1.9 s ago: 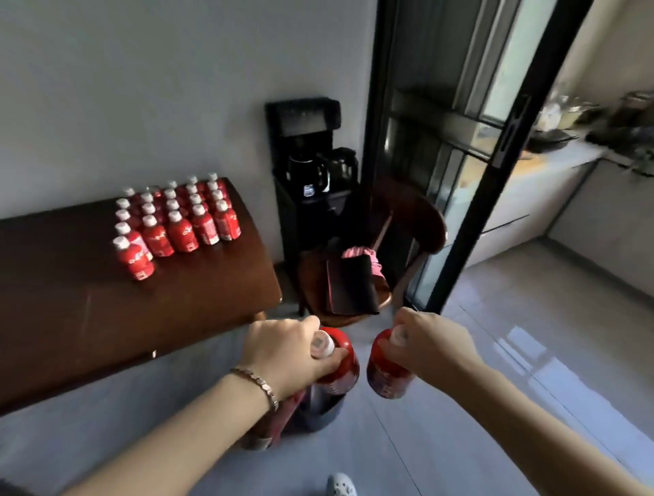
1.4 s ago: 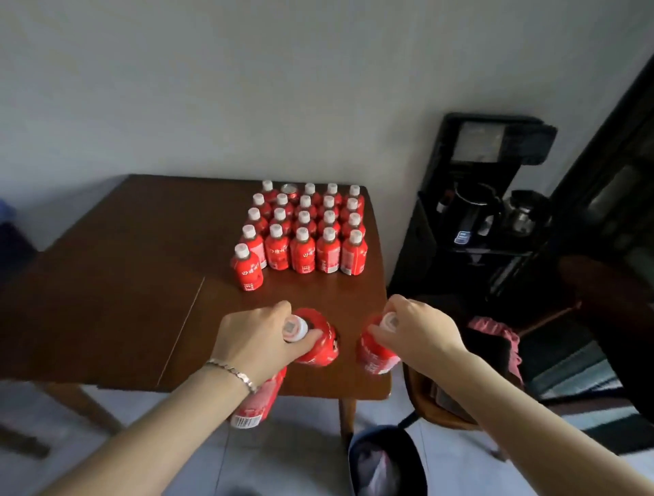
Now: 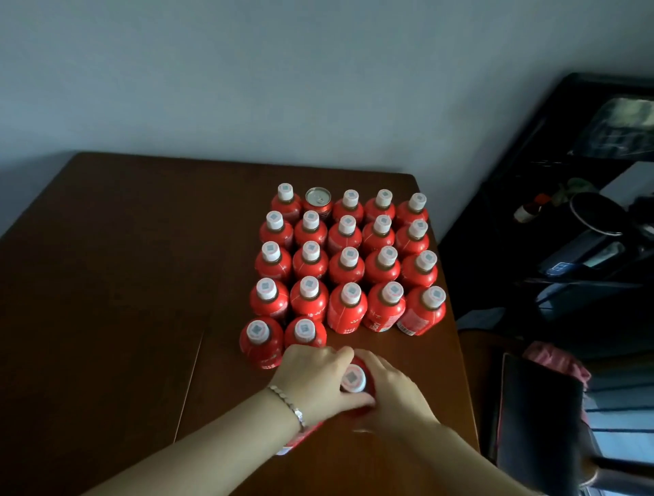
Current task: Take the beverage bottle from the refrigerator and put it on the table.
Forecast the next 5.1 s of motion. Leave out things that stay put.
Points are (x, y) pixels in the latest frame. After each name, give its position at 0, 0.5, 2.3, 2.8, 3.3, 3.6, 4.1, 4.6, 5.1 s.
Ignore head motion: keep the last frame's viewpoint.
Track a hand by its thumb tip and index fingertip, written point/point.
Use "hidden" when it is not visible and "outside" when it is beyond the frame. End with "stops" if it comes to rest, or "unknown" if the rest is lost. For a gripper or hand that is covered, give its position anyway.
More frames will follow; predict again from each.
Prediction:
red beverage bottle with white cap: (357, 381) (390, 349) (387, 372) hidden hidden hidden hidden hidden hidden
red beverage bottle with white cap: (298, 436) (353, 349) (344, 371) hidden hidden hidden hidden hidden hidden
left hand: (378, 392)/(344, 367) (347, 342)/(354, 322) (362, 456)/(354, 443) unknown
right hand: (344, 421)/(344, 352) (364, 367)/(397, 333) (407, 493)/outside unknown

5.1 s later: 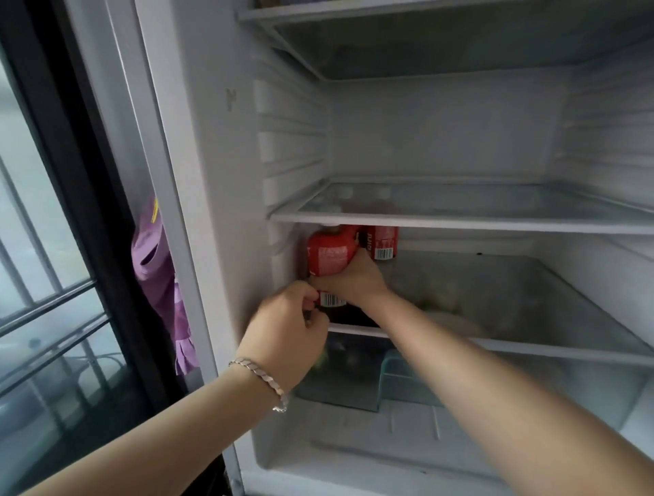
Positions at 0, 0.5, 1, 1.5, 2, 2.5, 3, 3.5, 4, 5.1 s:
red beverage bottle with white cap: (331, 262) (341, 325) (341, 340) (329, 344) (301, 369) (278, 450) (275, 434) (262, 421) (257, 430) (256, 422)
red beverage bottle with white cap: (382, 240) (382, 240) (382, 238) (376, 237) (382, 278) (358, 345) (346, 353) (334, 351) (333, 358) (346, 362)
red beverage bottle with white cap: (349, 233) (349, 233) (349, 233) (349, 233) (349, 233) (349, 233) (349, 233) (337, 237) (348, 269) (426, 296)
left hand: (316, 302)/(320, 286) (360, 258)/(331, 267) (346, 258)/(328, 281) (335, 270)/(322, 287) (372, 293)/(312, 306) (379, 352)/(329, 320) (362, 303)/(313, 315) (350, 304)/(299, 311) (353, 310)/(301, 316) (368, 318)/(325, 314)
right hand: (299, 284)/(335, 253) (309, 362)/(338, 303) (362, 256)/(397, 237) (357, 249)/(389, 235) (357, 322)/(364, 291) (357, 399)/(347, 311) (328, 264)/(344, 249) (325, 248)/(350, 237) (330, 298)/(346, 267) (471, 260)/(472, 280)

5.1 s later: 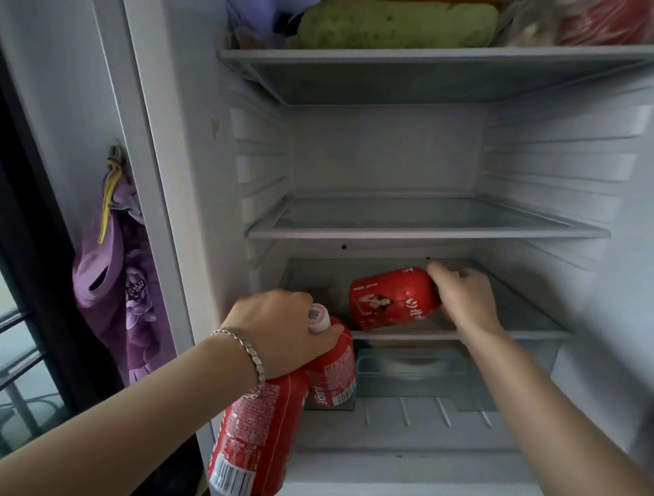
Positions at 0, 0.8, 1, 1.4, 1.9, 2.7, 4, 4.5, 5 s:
red beverage bottle with white cap: (394, 298) outside hidden hidden hidden hidden hidden hidden hidden
left hand: (348, 321)/(308, 322) outside unknown
right hand: (426, 265)/(428, 281) outside unknown

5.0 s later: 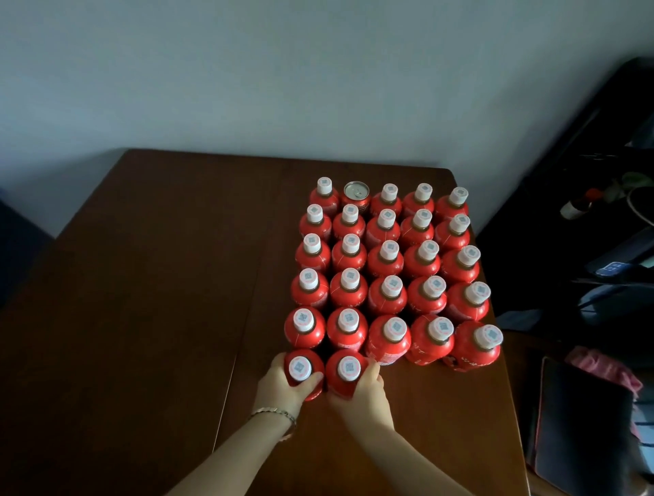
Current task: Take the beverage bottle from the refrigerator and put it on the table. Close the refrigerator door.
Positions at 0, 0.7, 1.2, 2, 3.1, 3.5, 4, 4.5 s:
red beverage bottle with white cap: (302, 373) (295, 399) hidden hidden hidden hidden hidden hidden
red beverage bottle with white cap: (346, 373) (340, 397) hidden hidden hidden hidden hidden hidden
left hand: (324, 374)/(299, 355) (338, 353)/(328, 360) unknown
right hand: (322, 390)/(360, 359) (399, 425)/(402, 415) unknown

